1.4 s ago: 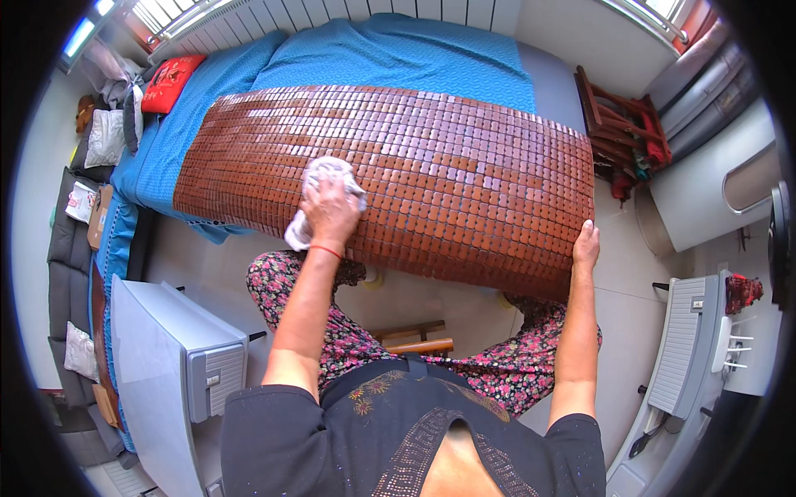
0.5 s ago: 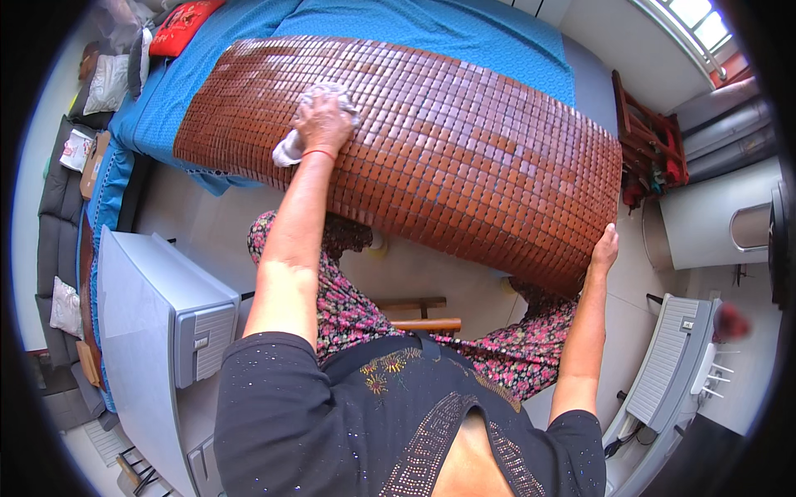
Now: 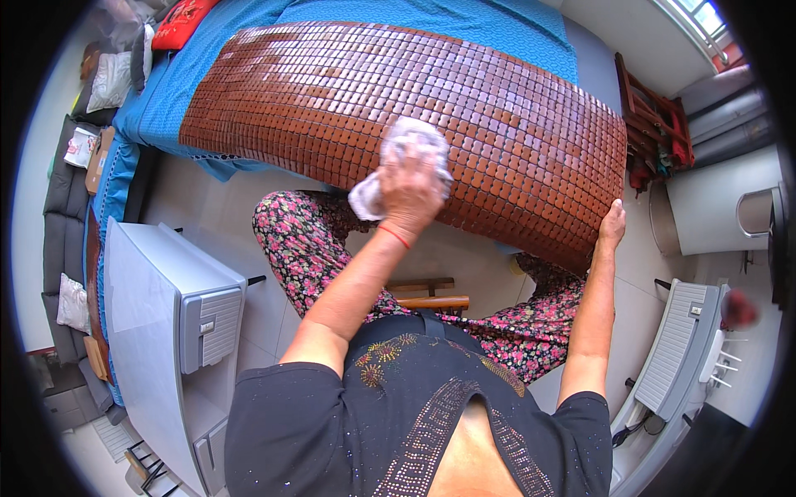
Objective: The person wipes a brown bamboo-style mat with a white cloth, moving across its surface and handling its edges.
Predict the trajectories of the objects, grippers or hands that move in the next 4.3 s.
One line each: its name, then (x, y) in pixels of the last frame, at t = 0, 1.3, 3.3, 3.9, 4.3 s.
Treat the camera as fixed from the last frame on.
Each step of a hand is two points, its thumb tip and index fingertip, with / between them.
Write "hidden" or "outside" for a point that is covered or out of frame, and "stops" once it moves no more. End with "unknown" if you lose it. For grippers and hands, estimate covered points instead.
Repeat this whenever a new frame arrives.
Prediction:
white cloth: (403, 164) (499, 183) (482, 141) (472, 190) (542, 226)
brown bamboo mat: (410, 122) (422, 122) (452, 137) (447, 125) (444, 131)
left hand: (432, 178)/(430, 150) (521, 211)/(535, 192) (496, 158)/(507, 134) (472, 223)/(494, 208) (537, 264)/(558, 264)
right hand: (619, 199)/(614, 205) (611, 197)/(608, 203) (589, 215)/(598, 204) (592, 189)/(604, 194) (621, 198)/(604, 194)

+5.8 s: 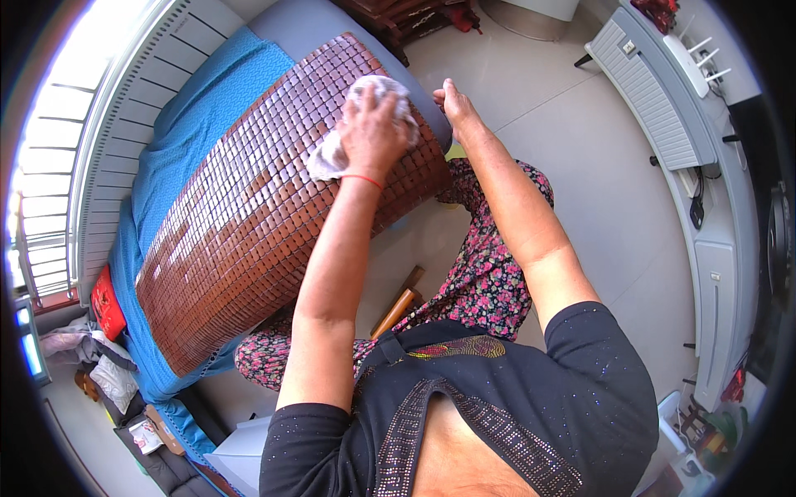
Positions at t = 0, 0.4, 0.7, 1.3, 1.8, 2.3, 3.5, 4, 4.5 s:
white cloth: (367, 122) (290, 204) (339, 202) (345, 102) (301, 182) (359, 95) (244, 215) (335, 136) (240, 150)
left hand: (395, 125)/(391, 96) (311, 197)/(294, 173) (369, 210)/(359, 179) (370, 100)/(362, 75) (334, 183)/(314, 154) (393, 102)/(390, 74) (260, 201)/(243, 184) (372, 136)/(361, 109) (257, 135)/(247, 124)
right hand: (447, 79)/(432, 93) (426, 86)/(431, 95) (422, 91)/(434, 94) (428, 96)/(436, 98) (406, 100)/(421, 84) (415, 99)/(424, 89) (414, 94)/(424, 84) (413, 97)/(425, 85) (420, 94)/(430, 84)

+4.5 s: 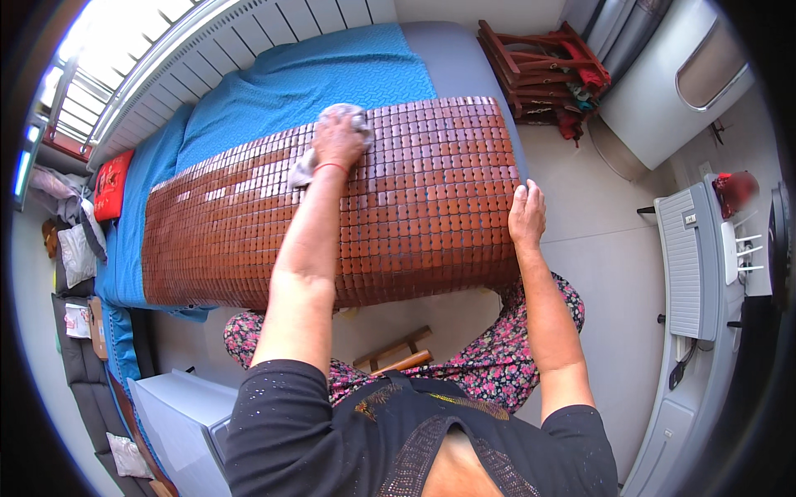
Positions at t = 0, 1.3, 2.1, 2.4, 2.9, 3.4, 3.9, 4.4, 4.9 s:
white cloth: (336, 138) (402, 159) (313, 263) (404, 236) (331, 229) (476, 210) (368, 188) (449, 271) (439, 210)
brown bamboo mat: (330, 209) (330, 209) (330, 209) (337, 208) (343, 201) stops
left hand: (361, 135)/(355, 118) (423, 165)/(420, 137) (332, 264)/(319, 238) (432, 252)/(438, 223) (356, 232)/(349, 203) (506, 234)/(519, 210) (399, 188)/(395, 163) (467, 297)/(479, 268) (469, 226)/(475, 196)
right hand: (523, 189)/(532, 182) (521, 182)/(523, 177) (538, 229)/(526, 230) (518, 236)/(506, 231) (513, 251)/(507, 254) (531, 228)/(506, 225) (544, 218)/(500, 216) (554, 223)/(506, 215) (563, 225)/(510, 212)

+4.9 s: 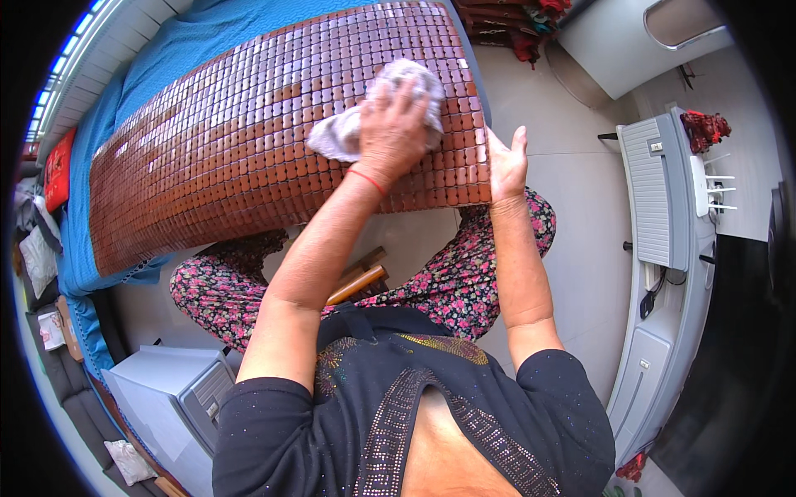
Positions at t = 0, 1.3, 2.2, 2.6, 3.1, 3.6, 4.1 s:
white cloth: (383, 112) (303, 117) (301, 153) (258, 136) (228, 142) (227, 131) (316, 76)
brown bamboo mat: (286, 130) (255, 130) stops
left hand: (417, 127)/(422, 94) (343, 112)/(329, 89) (344, 155)/(334, 129) (293, 145)/(287, 100) (155, 163)/(154, 152) (201, 159)/(200, 139) (145, 167)/(147, 157)
right hand: (523, 124)/(463, 112) (529, 124)/(491, 116) (436, 131)/(449, 104) (412, 118)/(433, 89) (227, 168)/(232, 128) (214, 165)/(219, 126) (300, 97)/(311, 74)

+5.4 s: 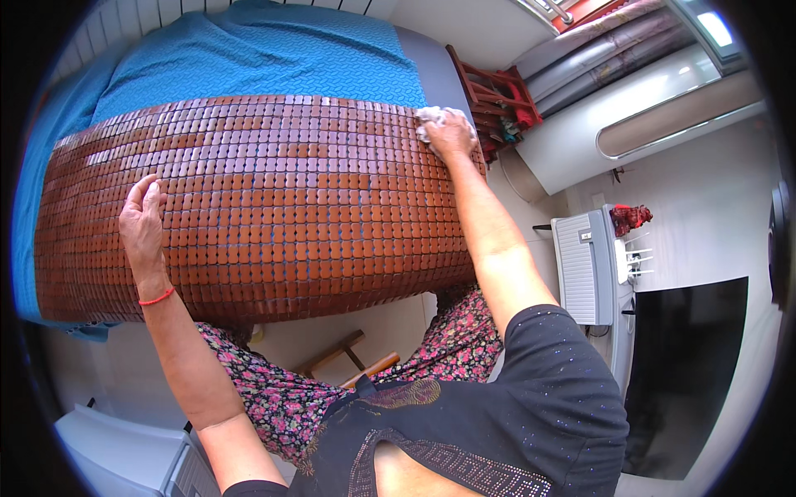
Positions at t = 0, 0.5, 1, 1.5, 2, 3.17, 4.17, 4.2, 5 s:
white cloth: (443, 127) (468, 193) (271, 188) (332, 105) (427, 183) (254, 263) (311, 208) (297, 214) (464, 199)
brown bamboo mat: (261, 203) (261, 203) (261, 203) (261, 203) (261, 203) (233, 195) (270, 191) (271, 194) (289, 200)
left hand: (152, 183)/(154, 175) (161, 190)/(162, 181) (191, 191)/(188, 181) (233, 226)/(218, 195) (230, 228)/(214, 201) (251, 307)/(257, 299) (295, 282)/(306, 269) (290, 284)/(301, 271) (231, 285)/(228, 274)
right hand: (428, 126)/(440, 115) (453, 197)/(464, 179) (263, 213)/(259, 185) (325, 111)/(337, 94) (408, 191)/(419, 171) (258, 297)/(247, 274) (292, 240)/(289, 212) (284, 246)/(279, 218) (444, 203)/(457, 189)

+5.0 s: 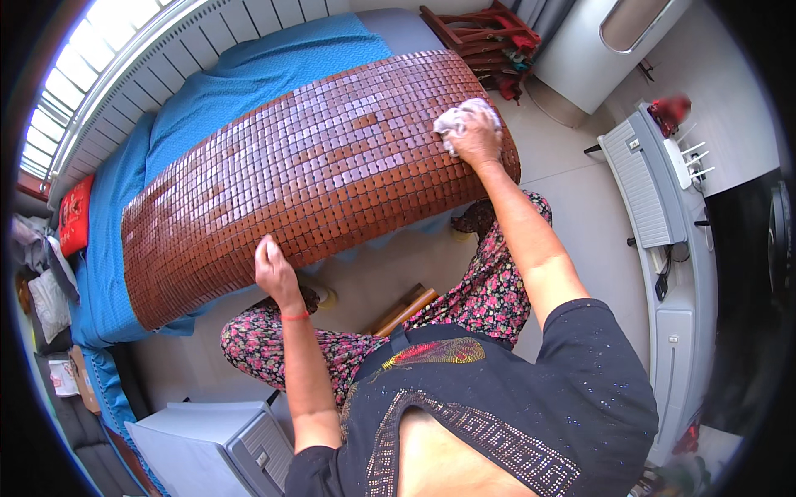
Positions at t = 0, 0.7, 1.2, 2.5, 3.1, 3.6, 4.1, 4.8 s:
white cloth: (468, 124) (437, 156) (388, 160) (461, 97) (340, 98) (405, 146) (427, 101) (331, 168)
left hand: (271, 242)/(271, 237) (277, 209)/(250, 203) (276, 206)/(250, 201) (278, 216)/(252, 209) (284, 214)/(256, 206) (279, 212)/(257, 204) (283, 211)/(260, 203) (325, 145)/(314, 127)
right hand: (449, 133)/(458, 118) (424, 176)/(430, 158) (368, 181)/(369, 167) (443, 106)/(456, 86) (317, 111)/(325, 96) (389, 168)/(390, 152) (404, 106)/(415, 91) (315, 198)/(306, 157)

